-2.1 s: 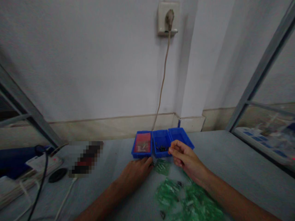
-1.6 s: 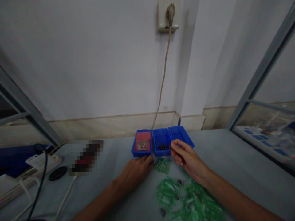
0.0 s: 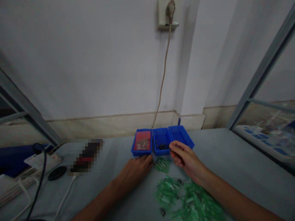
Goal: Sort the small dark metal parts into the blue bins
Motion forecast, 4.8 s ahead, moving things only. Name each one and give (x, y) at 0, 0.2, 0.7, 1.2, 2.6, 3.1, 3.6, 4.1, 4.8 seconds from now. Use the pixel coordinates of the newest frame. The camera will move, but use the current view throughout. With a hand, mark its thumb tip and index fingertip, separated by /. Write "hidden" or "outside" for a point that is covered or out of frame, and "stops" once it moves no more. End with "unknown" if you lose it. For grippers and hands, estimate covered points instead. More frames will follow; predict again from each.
small dark metal part: (171, 149) (170, 150) (171, 150) (170, 147) (177, 148) (173, 146) (167, 150) (173, 147) (177, 149)
right hand: (171, 144)/(172, 151) (170, 146)/(171, 152) (171, 144)/(172, 149) (172, 143)/(170, 146) (174, 140)/(179, 153) (174, 141)/(175, 150) (166, 152)/(170, 151) (173, 142)/(174, 152) (174, 140)/(180, 154)

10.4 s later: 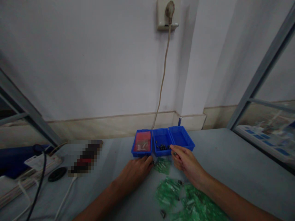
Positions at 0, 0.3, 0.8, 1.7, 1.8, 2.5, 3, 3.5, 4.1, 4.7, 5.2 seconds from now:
small dark metal part: (175, 153) (175, 154) (174, 154) (167, 153) (166, 152) (172, 152) (172, 149) (165, 157) (173, 152) (169, 150) (167, 153)
right hand: (171, 145)/(177, 158) (171, 146)/(177, 157) (170, 146)/(175, 156) (168, 150)/(169, 154) (166, 153)/(167, 155) (171, 146)/(170, 156) (173, 144)/(173, 154) (163, 159)/(168, 157) (172, 145)/(173, 158) (170, 147)/(170, 153) (165, 155)/(167, 153)

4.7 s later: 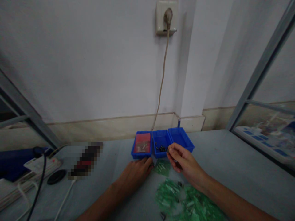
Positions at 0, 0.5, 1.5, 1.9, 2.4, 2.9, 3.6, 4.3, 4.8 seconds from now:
right hand: (169, 148)/(170, 155) (165, 156)/(167, 155) (172, 146)/(175, 160) (172, 145)/(175, 159) stops

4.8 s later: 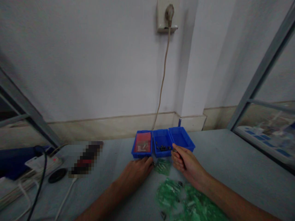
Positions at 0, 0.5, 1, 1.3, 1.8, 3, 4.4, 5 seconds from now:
small dark metal part: (174, 150) (172, 152) (169, 157) (169, 154) (164, 159) (167, 154) (169, 152) (172, 154)
right hand: (173, 144)/(177, 157) (171, 147)/(175, 160) (167, 151)/(171, 164) (169, 150)/(171, 160) (163, 160)/(165, 158) (168, 153)/(169, 153) (169, 151)/(171, 154) (171, 147)/(173, 158)

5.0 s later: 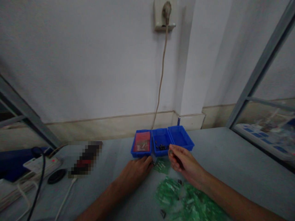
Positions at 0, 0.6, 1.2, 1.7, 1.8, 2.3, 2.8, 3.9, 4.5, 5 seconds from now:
small dark metal part: (171, 153) (173, 151) (171, 150) (164, 156) (164, 158) (166, 153) (171, 152) (173, 150) (166, 153) (167, 149)
right hand: (170, 146)/(172, 156) (171, 145)/(175, 158) (171, 145)/(173, 155) (163, 158)/(167, 156) (162, 160)/(165, 158) (165, 154)/(165, 155) (171, 145)/(171, 157) (172, 143)/(175, 157) (165, 154)/(167, 154) (170, 151)/(167, 149)

